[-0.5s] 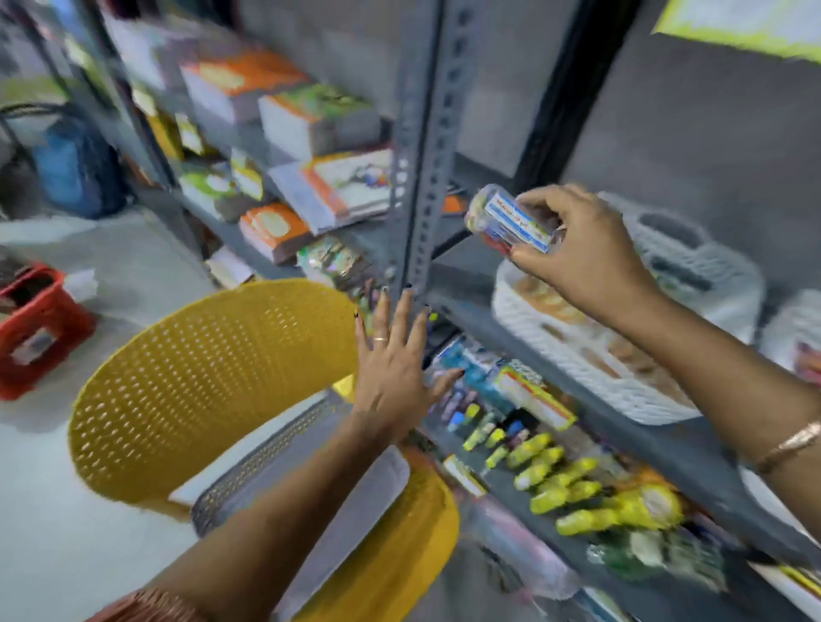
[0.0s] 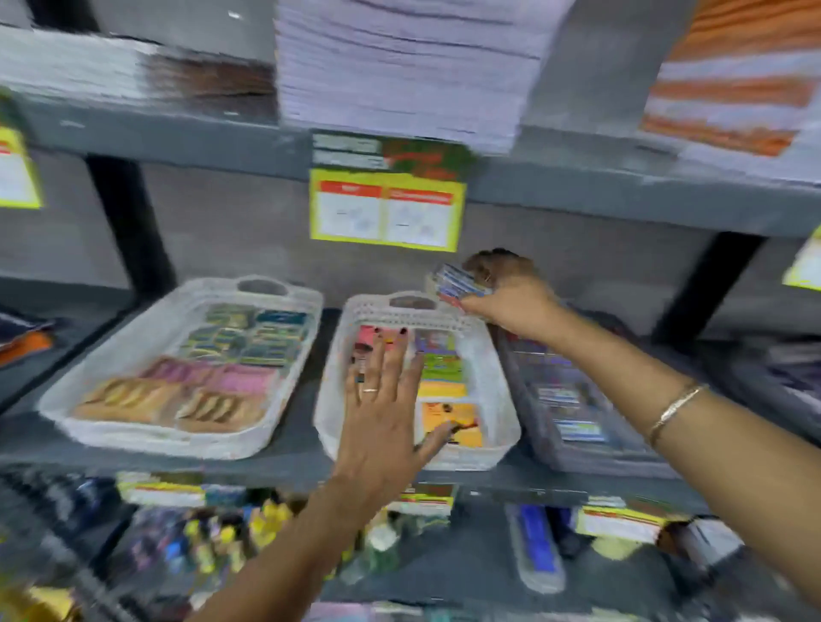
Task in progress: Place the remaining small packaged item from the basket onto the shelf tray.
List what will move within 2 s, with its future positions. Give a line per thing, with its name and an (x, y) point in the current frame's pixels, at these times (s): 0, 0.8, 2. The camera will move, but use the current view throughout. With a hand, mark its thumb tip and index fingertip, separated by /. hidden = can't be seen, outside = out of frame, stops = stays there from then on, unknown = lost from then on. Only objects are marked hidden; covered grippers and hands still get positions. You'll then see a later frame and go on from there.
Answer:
small clear plastic box with blue-white label: (458, 285) (630, 408) (632, 433)
left hand: (453, 413)/(415, 356) (641, 440)/(582, 386) (609, 446)/(573, 412)
right hand: (443, 293)/(462, 275) (633, 427)/(631, 399) (648, 448)/(631, 415)

